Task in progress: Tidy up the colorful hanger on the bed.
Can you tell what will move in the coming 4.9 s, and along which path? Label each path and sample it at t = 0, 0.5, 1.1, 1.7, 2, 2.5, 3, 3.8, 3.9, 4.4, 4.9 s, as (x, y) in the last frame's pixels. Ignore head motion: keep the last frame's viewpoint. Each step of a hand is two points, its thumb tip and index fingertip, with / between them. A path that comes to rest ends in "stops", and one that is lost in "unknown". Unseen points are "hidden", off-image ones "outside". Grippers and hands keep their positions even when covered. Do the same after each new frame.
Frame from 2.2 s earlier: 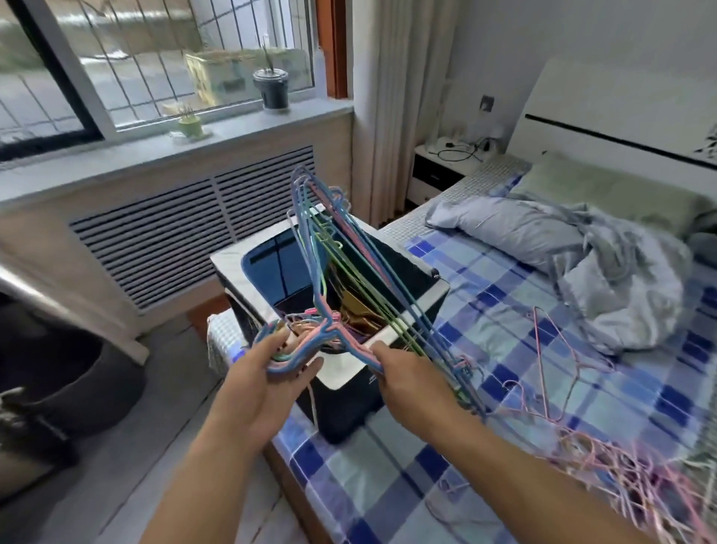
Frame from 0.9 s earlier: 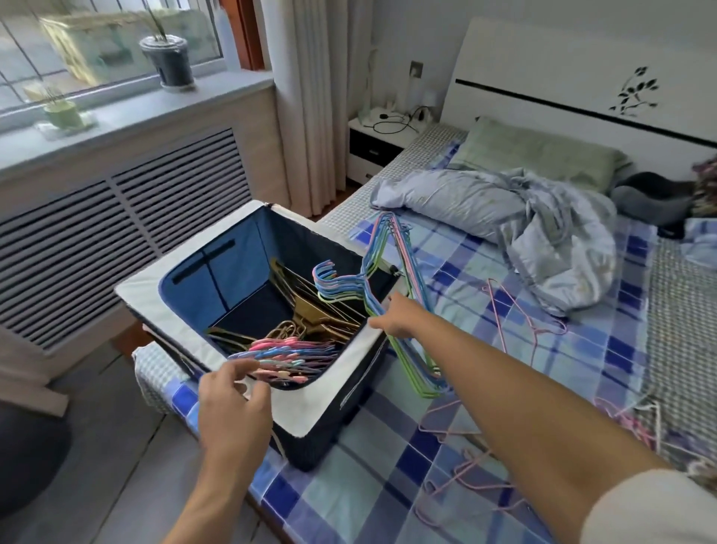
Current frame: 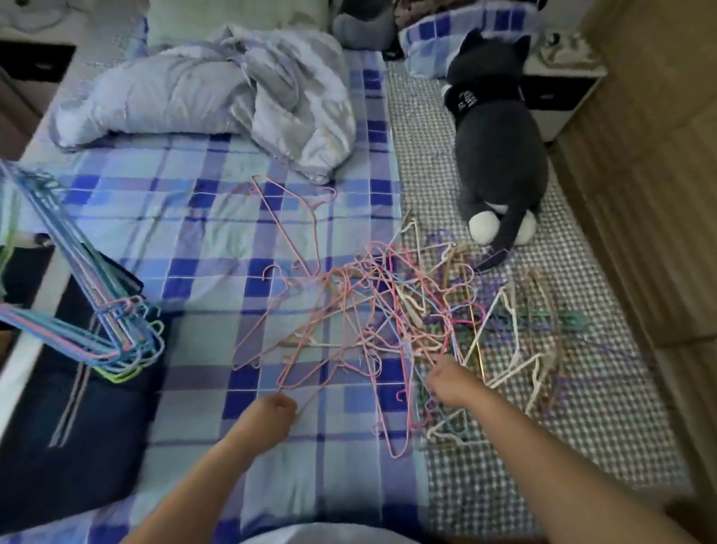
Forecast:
light pink wire hanger: (323, 342) (323, 342) (307, 355) (353, 340) (299, 416) (272, 412) (314, 355) (316, 371) (316, 378) (310, 382) (323, 375)
light pink wire hanger: (389, 376) (389, 376) (389, 376) (389, 376) (389, 376) (396, 366) (455, 354) (448, 372) (443, 377) (479, 385) (437, 329)
light blue wire hanger: hidden (430, 320) (430, 320) (430, 320) (426, 365) (434, 361) (467, 368) (468, 386) (463, 386) (474, 393) (490, 395)
left hand: (289, 413)/(296, 413) (302, 444)/(314, 435) (309, 430)/(322, 421) (378, 368)/(387, 369) (317, 389)/(335, 408) (281, 385)/(305, 399) (326, 296)/(350, 306) (323, 317)/(347, 326) (322, 322)/(345, 332) (324, 328)/(349, 338) (353, 311)/(378, 319)
right hand: (433, 382)/(431, 388) (384, 362)/(376, 366) (384, 365)/(379, 365) (429, 342)/(420, 352) (441, 334)/(432, 331) (446, 325)/(439, 331) (473, 266)/(473, 252) (499, 324)/(488, 307) (502, 333)/(490, 314) (503, 298)/(485, 281) (494, 259)/(480, 244)

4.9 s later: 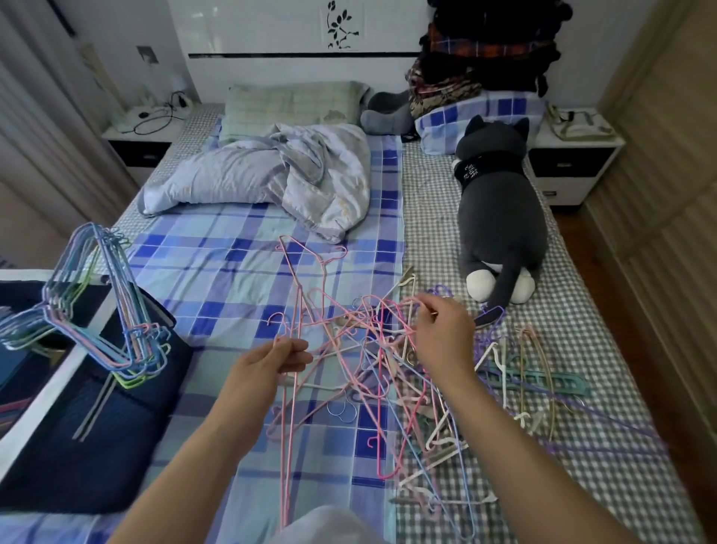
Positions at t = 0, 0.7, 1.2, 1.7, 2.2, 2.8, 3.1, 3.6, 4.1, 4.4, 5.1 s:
light pink wire hanger: (289, 404) (317, 410) (293, 437) (283, 418) (295, 399) (285, 422) (290, 423) (296, 387) (253, 324) (242, 328) (268, 396)
light pink wire hanger: (375, 365) (326, 408) (294, 438) (284, 420) (302, 398) (288, 421) (290, 425) (301, 391) (257, 334) (247, 341) (273, 400)
light blue wire hanger: (435, 443) (435, 443) (430, 424) (442, 405) (439, 347) (408, 365) (396, 342) (312, 383) (256, 308) (245, 308) (273, 384)
light pink wire hanger: (308, 274) (308, 274) (308, 274) (308, 274) (308, 274) (308, 274) (308, 274) (308, 274) (301, 274) (305, 272) (313, 372)
left hand: (286, 337)/(308, 346) (296, 379)/(313, 390) (264, 418)/(285, 425) (266, 403)/(288, 409) (265, 361)/(291, 370) (259, 377)/(282, 388) (269, 373)/(290, 382) (285, 334)/(302, 343) (235, 287)/(250, 291) (221, 291)/(235, 297) (255, 333)/(264, 329)
right hand: (422, 305)/(414, 293) (429, 425)/(417, 428) (451, 396)/(448, 399) (454, 373)/(456, 374) (478, 333)/(472, 326) (438, 374)/(415, 359) (412, 355)/(401, 352) (310, 375)/(282, 359) (314, 309)/(311, 306) (316, 304)/(317, 309) (352, 442)/(350, 413)

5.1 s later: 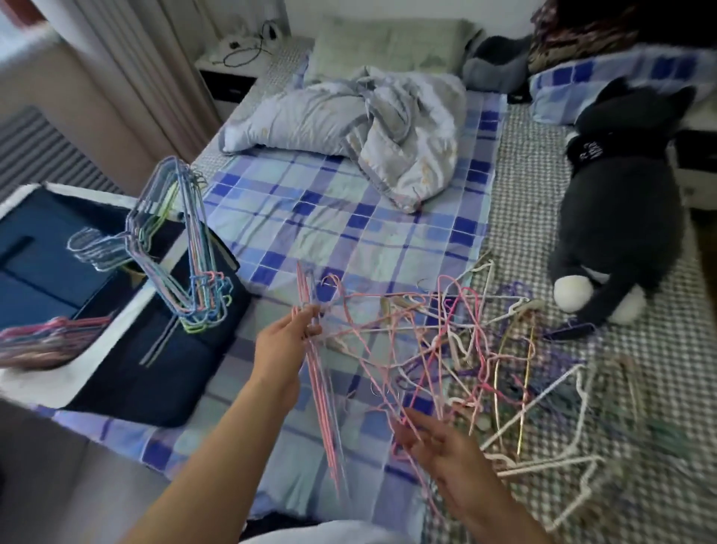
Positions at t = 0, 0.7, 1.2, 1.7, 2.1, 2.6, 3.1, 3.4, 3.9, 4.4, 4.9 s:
light pink wire hanger: (319, 381) (328, 404) (287, 449) (309, 432) (358, 427) (344, 444) (324, 436) (327, 438) (334, 427) (321, 427) (347, 397)
light pink wire hanger: (323, 381) (331, 402) (291, 449) (315, 432) (363, 425) (349, 442) (329, 435) (332, 437) (341, 426) (326, 425) (351, 395)
light blue wire hanger: (329, 381) (335, 399) (294, 443) (318, 429) (368, 423) (354, 437) (331, 426) (334, 426) (346, 419) (337, 414) (352, 393)
light pink wire hanger: (370, 365) (355, 413) (306, 443) (329, 432) (373, 429) (360, 443) (342, 433) (345, 436) (354, 431) (336, 429) (356, 399)
light pink wire hanger: (412, 421) (412, 421) (419, 410) (443, 397) (393, 421) (372, 442) (353, 427) (356, 434) (370, 432) (346, 432) (360, 400)
hot pink hanger: (448, 359) (448, 359) (448, 359) (448, 359) (448, 359) (448, 359) (445, 368) (439, 370) (465, 418) (550, 389) (353, 377)
left hand: (316, 311)/(326, 309) (304, 353)/(315, 349) (269, 423)/(279, 419) (295, 400)/(304, 396) (346, 393)/(359, 389) (330, 391)/(339, 387) (304, 402)/(310, 398) (306, 401)/(314, 398) (310, 374)/(318, 370) (313, 381)/(324, 379) (350, 390)/(368, 398)
right hand: (400, 452)/(401, 416) (413, 498)/(401, 469) (458, 481)/(457, 451) (472, 444)/(467, 467) (417, 468)/(413, 494) (429, 464)/(428, 492) (521, 397)/(526, 392) (508, 395)/(502, 396) (576, 445)/(554, 445) (625, 354)/(605, 384) (346, 407)/(348, 398)

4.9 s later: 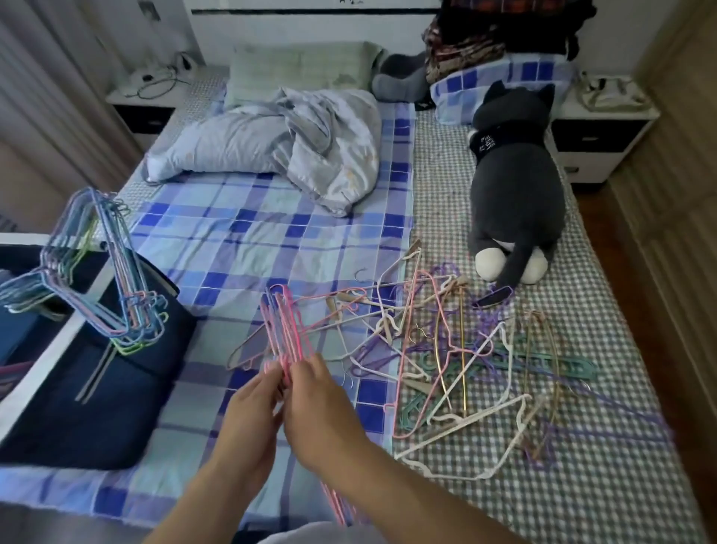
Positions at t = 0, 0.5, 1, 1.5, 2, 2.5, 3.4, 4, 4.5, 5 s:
light pink wire hanger: (287, 372) (256, 379) (241, 408) (235, 417) (264, 394) (313, 357) (307, 420) (324, 407) (303, 456) outside
light pink wire hanger: (290, 370) (258, 377) (246, 404) (242, 414) (269, 391) (317, 352) (311, 417) (329, 404) (308, 453) outside
light blue wire hanger: (291, 368) (260, 378) (250, 406) (247, 413) (278, 388) (321, 348) (311, 417) (328, 404) (318, 444) (34, 490)
light pink wire hanger: (294, 370) (259, 377) (251, 402) (247, 412) (276, 390) (320, 349) (316, 414) (334, 403) (313, 451) outside
light pink wire hanger: (297, 370) (261, 376) (255, 401) (252, 410) (281, 388) (324, 346) (319, 412) (337, 401) (317, 449) outside
hot pink hanger: (300, 365) (268, 377) (262, 405) (260, 417) (290, 391) (330, 339) (320, 413) (338, 400) (328, 431) (11, 495)
light pink wire hanger: (308, 317) (308, 317) (296, 317) (289, 310) (345, 300) (361, 348) (322, 410) (340, 398) (331, 433) (12, 500)
light pink wire hanger: (426, 350) (426, 350) (426, 350) (426, 350) (426, 350) (426, 350) (425, 345) (414, 344) (340, 426) (47, 481)
left hand: (289, 366)/(306, 370) (264, 377)/(273, 377) (233, 391)/(244, 393) (223, 399)/(203, 393) (242, 352)/(248, 335) (262, 272)/(272, 266) (258, 383)/(269, 371) (289, 358)/(296, 343) (282, 358)/(300, 338) outside
right hand: (287, 381)/(290, 375) (271, 394)/(271, 385) (345, 309)/(334, 299) (335, 283)/(334, 288) (371, 365)/(365, 351) (412, 418)/(402, 407) (477, 350)/(475, 349) (425, 303)/(424, 290) (294, 384)/(308, 325) (79, 495)/(84, 467)

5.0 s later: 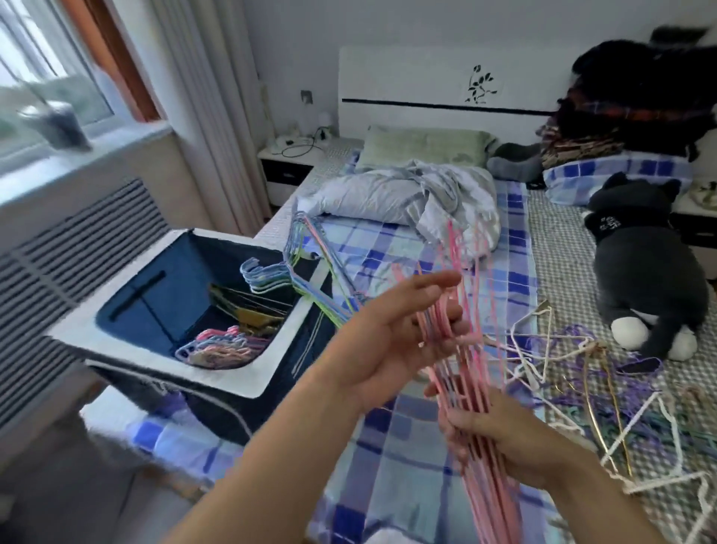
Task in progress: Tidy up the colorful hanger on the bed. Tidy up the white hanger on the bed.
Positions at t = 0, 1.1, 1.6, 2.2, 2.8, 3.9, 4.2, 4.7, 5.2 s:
light pink wire hanger: (462, 387) (208, 351) (209, 347) (210, 351) (205, 362) hidden hidden hidden hidden
light pink wire hanger: (466, 387) (208, 351) (209, 347) (210, 351) (205, 362) hidden hidden hidden hidden
light blue wire hanger: (470, 387) (219, 351) (220, 347) (220, 350) hidden hidden hidden hidden hidden
light pink wire hanger: (470, 387) (208, 351) (209, 347) (210, 351) (205, 362) hidden hidden hidden hidden
light pink wire hanger: (473, 387) (208, 351) (209, 347) (210, 351) (205, 362) hidden hidden hidden hidden
hot pink hanger: (475, 381) (191, 352) (194, 348) (196, 352) (412, 340) stops
light pink wire hanger: (477, 385) (208, 351) (209, 347) (210, 351) (205, 362) hidden hidden hidden hidden
light pink wire hanger: (482, 381) (225, 350) (221, 347) (216, 350) (205, 362) hidden hidden hidden hidden
white hanger with beige tips: (667, 499) (667, 499) (667, 499) (667, 499) (667, 499) (667, 499) (650, 498) (711, 390) (583, 435)
left hand: (440, 297)/(456, 279) (162, 417)/(167, 426) (170, 414)/(172, 419) (176, 417)/(181, 423) (349, 402)/(360, 397) (512, 505)/(521, 516) (497, 488)/(505, 497) (667, 426)/(649, 407) (562, 414)/(583, 418)
right hand: (435, 417)/(425, 400) (237, 384)/(237, 390) (244, 381)/(240, 384) (274, 386)/(261, 370) (419, 410)/(404, 384) outside outside/(667, 533) (695, 393)/(686, 416) (633, 455)/(619, 458)

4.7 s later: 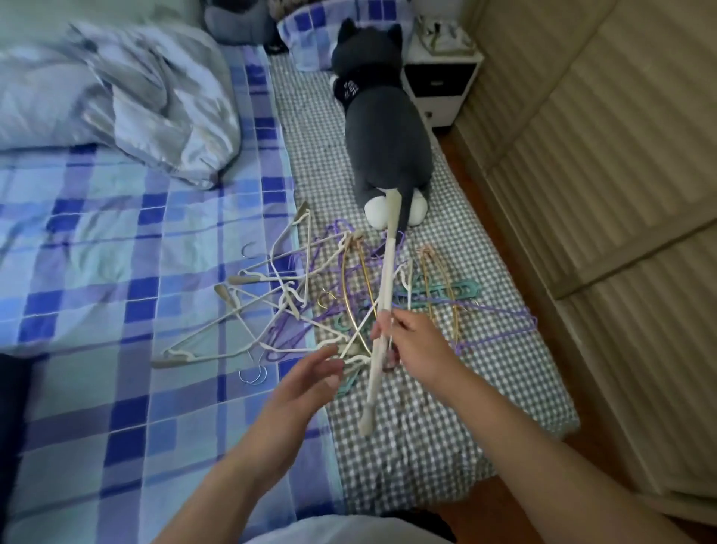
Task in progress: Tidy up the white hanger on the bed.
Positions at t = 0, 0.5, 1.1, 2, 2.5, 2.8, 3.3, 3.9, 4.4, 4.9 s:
white hanger with beige tips: (382, 314) (285, 416) (252, 417) (256, 445) (197, 413) (206, 442) (192, 444) (220, 449) (234, 449) (207, 450)
white hanger with beige tips: (381, 314) (381, 314) (380, 328) (391, 359) (390, 335) (281, 395) (258, 411) (257, 442) (269, 447) (259, 420)
left hand: (345, 381)/(340, 351) (277, 384)/(299, 376) (226, 384)/(238, 361) (245, 323)/(270, 314) (214, 309)/(239, 322) (250, 347)/(279, 338) (244, 352)/(263, 382) (249, 418)/(261, 447) (273, 417)/(274, 453) (262, 354)/(276, 386)
right hand: (379, 312)/(375, 341) (359, 376)/(349, 385) (402, 330)/(398, 332) (394, 334)/(393, 326) (367, 307)/(378, 321) (256, 351)/(274, 353) (270, 374)/(267, 354) (351, 308)/(345, 312) (358, 323)/(355, 325) (256, 430)/(257, 399)

